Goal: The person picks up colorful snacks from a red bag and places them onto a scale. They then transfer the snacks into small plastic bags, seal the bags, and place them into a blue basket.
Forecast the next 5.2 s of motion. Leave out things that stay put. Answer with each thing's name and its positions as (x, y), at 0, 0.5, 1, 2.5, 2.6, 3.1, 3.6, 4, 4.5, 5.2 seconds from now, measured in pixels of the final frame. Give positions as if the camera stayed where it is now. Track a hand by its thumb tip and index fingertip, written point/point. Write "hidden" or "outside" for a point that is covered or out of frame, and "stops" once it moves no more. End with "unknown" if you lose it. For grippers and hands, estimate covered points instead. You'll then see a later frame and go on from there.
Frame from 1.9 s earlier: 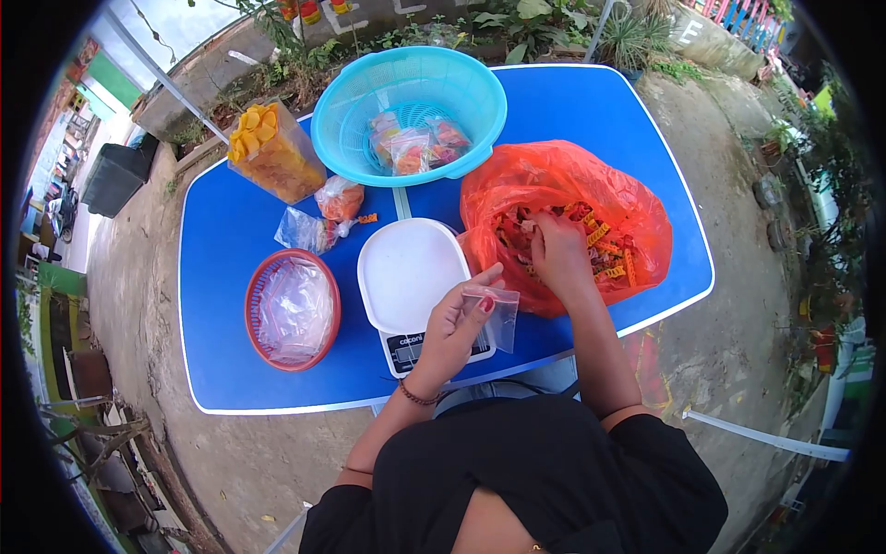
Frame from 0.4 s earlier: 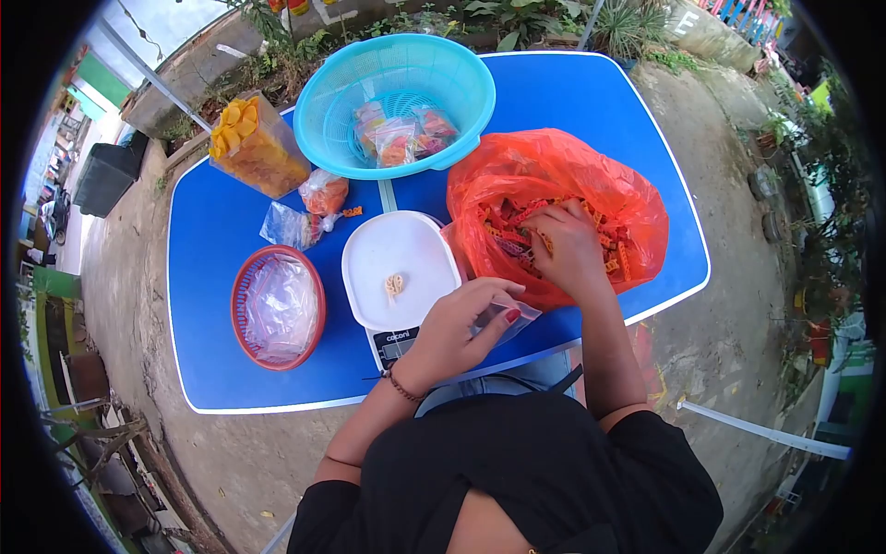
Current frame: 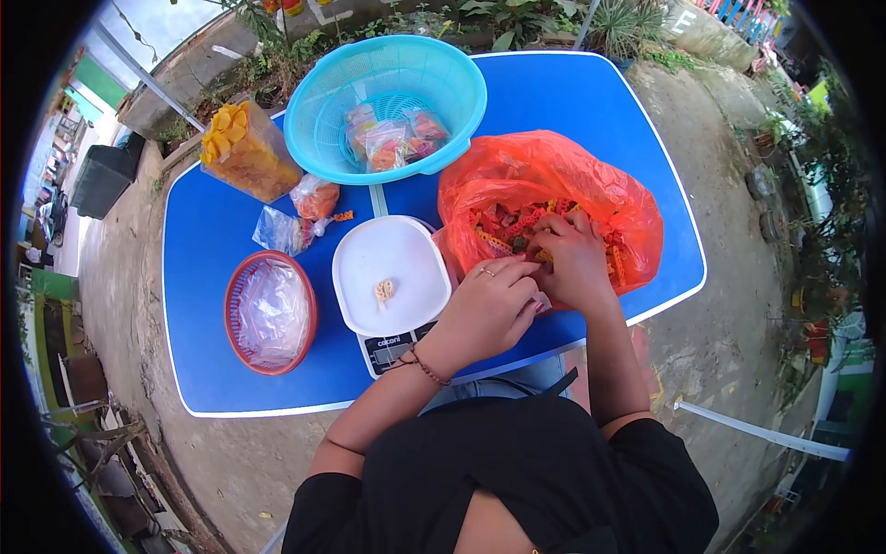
small clear zip bag: (537, 302) hidden hidden hidden hidden (397, 299) (445, 291) (528, 313) hidden hidden
round orange lattice snack: hidden hidden hidden hidden hidden (428, 274) (380, 267) stops
left hand: (532, 306)/(532, 295) (517, 304)/(513, 295) (516, 304)/(518, 289) (514, 308)/(512, 303) (515, 309)/(512, 305) (404, 285)/(399, 277) (438, 291)/(434, 283) (524, 315)/(518, 308) (523, 323)/(517, 312) (517, 324)/(514, 313)
right hand: (536, 263)/(539, 253) (525, 233)/(519, 224) (508, 240)/(509, 232) (509, 253)/(516, 236) (510, 249)/(520, 235) (433, 287)/(439, 267) (480, 266)/(477, 252) (552, 253)/(544, 243) (537, 266)/(525, 256) (525, 255)/(511, 244)

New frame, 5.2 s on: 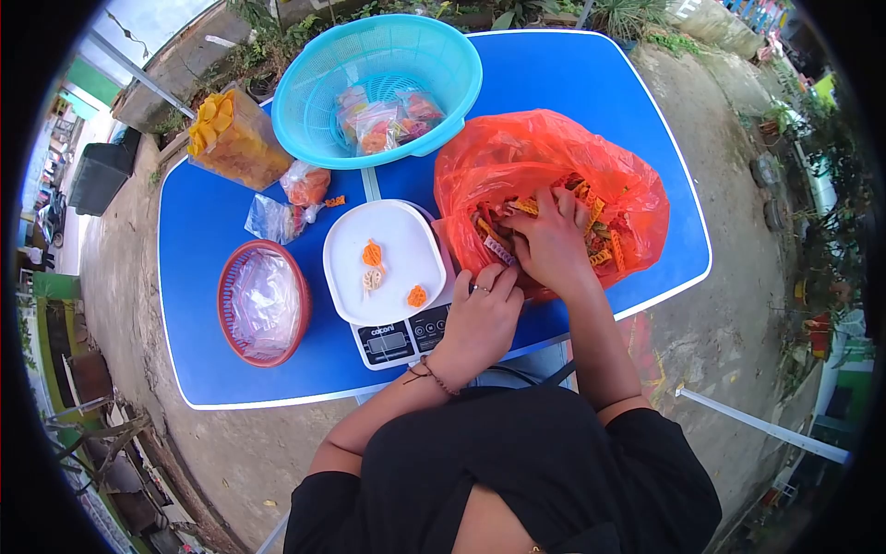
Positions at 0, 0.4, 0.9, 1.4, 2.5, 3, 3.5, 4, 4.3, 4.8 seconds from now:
small clear zip bag: hidden hidden hidden (514, 312) (338, 295) (495, 299) hidden hidden hidden hidden
left hand: (515, 311)/(512, 300) (516, 313)/(509, 301) (516, 312)/(509, 303) (510, 317)/(511, 306) (341, 286)/(351, 277) (486, 306)/(490, 299) (512, 258)/(511, 260) (522, 319)/(517, 314) (508, 327)/(507, 321) (501, 331)/(501, 326)
right hand: (523, 240)/(509, 227) (532, 232)/(523, 222) (538, 220)/(534, 211) (528, 222)/(518, 216) (441, 297)/(408, 287) (527, 278)/(532, 256) (550, 271)/(556, 244) (564, 292)/(556, 279) (566, 304)/(554, 290) (539, 265)/(531, 253)

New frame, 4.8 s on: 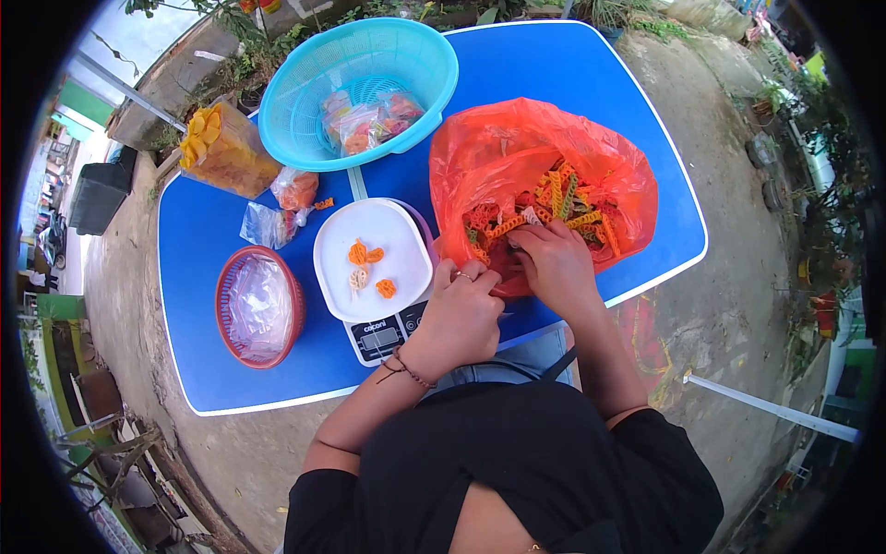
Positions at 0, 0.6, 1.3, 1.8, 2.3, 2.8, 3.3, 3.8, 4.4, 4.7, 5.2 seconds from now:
small clear zip bag: hidden (395, 277) (339, 310) (340, 327) (316, 321) (350, 321) (348, 321) (330, 317) (357, 318) (350, 318) (349, 318)
white lattice snack: (359, 278) (359, 278) (359, 278) (359, 278) (359, 278) (359, 278) (359, 278) (362, 286) (367, 298) (363, 304) (370, 320)
round orange lattice snack: (385, 288) (385, 288) (385, 288) (385, 288) (384, 294) (383, 277) (366, 336) (354, 331) hidden hidden hidden
white lattice snack: hidden (418, 272) (263, 321) stops
left hand: (490, 321)/(490, 316) (380, 270)/(395, 259) (349, 317)/(331, 301) (361, 338)/(357, 335) (293, 307)/(297, 287) (363, 318)/(346, 302) (339, 310)/(345, 292) (307, 304)/(315, 289) (365, 319)/(348, 298) (363, 318)/(353, 293) (332, 314)/(338, 292)
right hand: (525, 253)/(516, 241) (472, 264)/(463, 253) (384, 296)/(365, 289) (396, 327)/(374, 332) (391, 293)/(380, 285) (377, 293)/(372, 282) (381, 297)/(368, 285) (372, 293)/(355, 281) (368, 302)/(362, 294) (373, 306)/(362, 299) (377, 297)/(360, 278)

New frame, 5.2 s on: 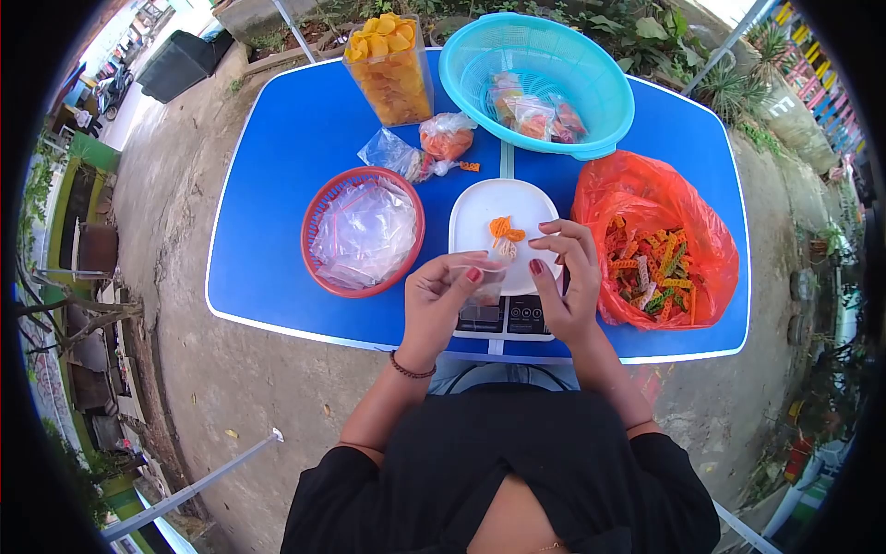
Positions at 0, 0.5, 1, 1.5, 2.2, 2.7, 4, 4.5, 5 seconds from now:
small clear zip bag: (485, 283) (468, 276) (489, 285) (501, 307) (500, 302) (495, 301) (495, 295) (497, 300) (513, 300)
round orange lattice snack: (500, 227) (493, 242) (501, 268) (524, 288) (510, 276) hidden hidden hidden hidden
white lattice snack: (504, 249) (504, 249) (504, 249) (504, 249) (504, 249) hidden (516, 277) (510, 301) (524, 301)
left hand: (473, 272)/(481, 253) (449, 254)/(463, 246) (499, 292)/(492, 265) (507, 305)/(510, 290) (503, 296)/(504, 281) (496, 283)/(505, 273) (505, 289)/(501, 269) (499, 277)/(505, 274) (496, 288)/(503, 275)
right hand: (526, 274)/(523, 250) (509, 251)/(499, 242) (515, 272)/(514, 263) (530, 288)/(517, 264) (527, 279)/(525, 264) (513, 295)/(511, 282) (526, 277)/(527, 269) (515, 303)/(515, 290) (534, 284)/(539, 281)

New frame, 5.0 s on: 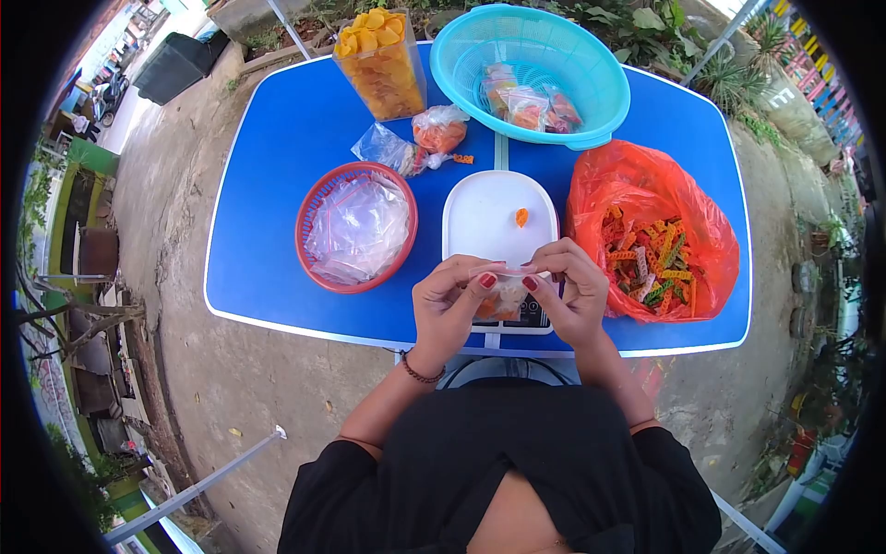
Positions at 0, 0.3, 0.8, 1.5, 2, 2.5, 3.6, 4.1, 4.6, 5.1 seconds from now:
small clear zip bag: (505, 294) (514, 287) (507, 294) (511, 295) (522, 278) (533, 223) (536, 109) stops
white lattice snack: (511, 294) hidden hidden hidden (538, 277) hidden hidden hidden hidden hidden
left hand: (488, 281)/(496, 267) (498, 284)/(499, 275) (499, 292)/(501, 289) (500, 299)/(503, 293) (519, 307)/(508, 250) (514, 267)/(516, 249) (607, 287)/(631, 245) (612, 246)/(617, 203) (612, 223)/(622, 170) (595, 215)/(587, 198)
right hand: (528, 277)/(533, 273) (533, 283)/(536, 277) (520, 288)/(520, 284) (522, 300)/(530, 295) (554, 273)/(559, 243) (555, 258)/(551, 249) (632, 254)/(633, 241) (626, 286)/(625, 264) (675, 210)/(681, 177) (597, 215)/(600, 181)

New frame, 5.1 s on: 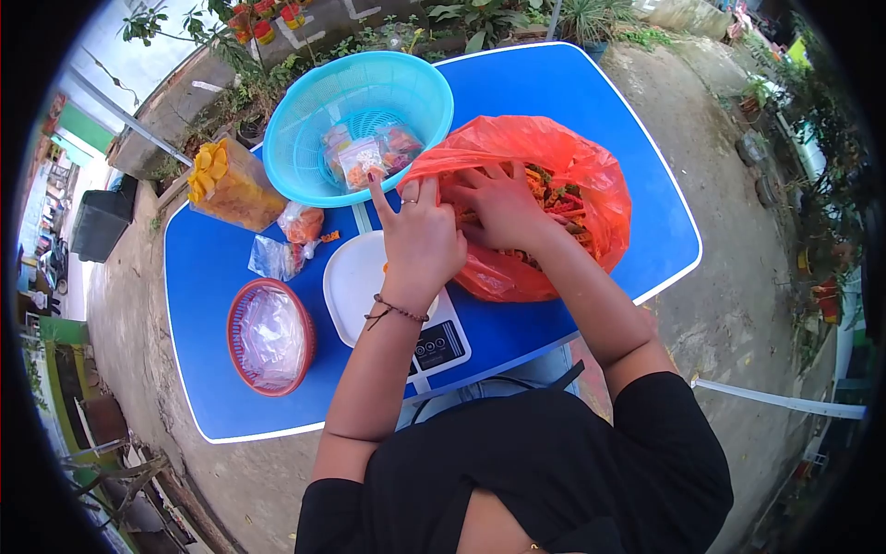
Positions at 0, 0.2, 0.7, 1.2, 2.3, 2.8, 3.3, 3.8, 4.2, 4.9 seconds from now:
left hand: (454, 234)/(440, 221) (452, 247)/(446, 216) (467, 252)/(465, 235) (477, 261)/(489, 235) (479, 265)/(495, 242) (477, 265)/(485, 236) (483, 262)/(499, 234) (479, 269)/(485, 236) (479, 269)/(483, 233) (463, 258)/(462, 238)
right hand: (463, 229)/(452, 195) (476, 244)/(470, 216) (564, 225)/(556, 209) (530, 237)/(523, 221) (524, 218)/(511, 190) (513, 219)/(499, 199) (517, 220)/(501, 207) (507, 220)/(497, 201) (511, 234)/(503, 218) (517, 239)/(509, 228)

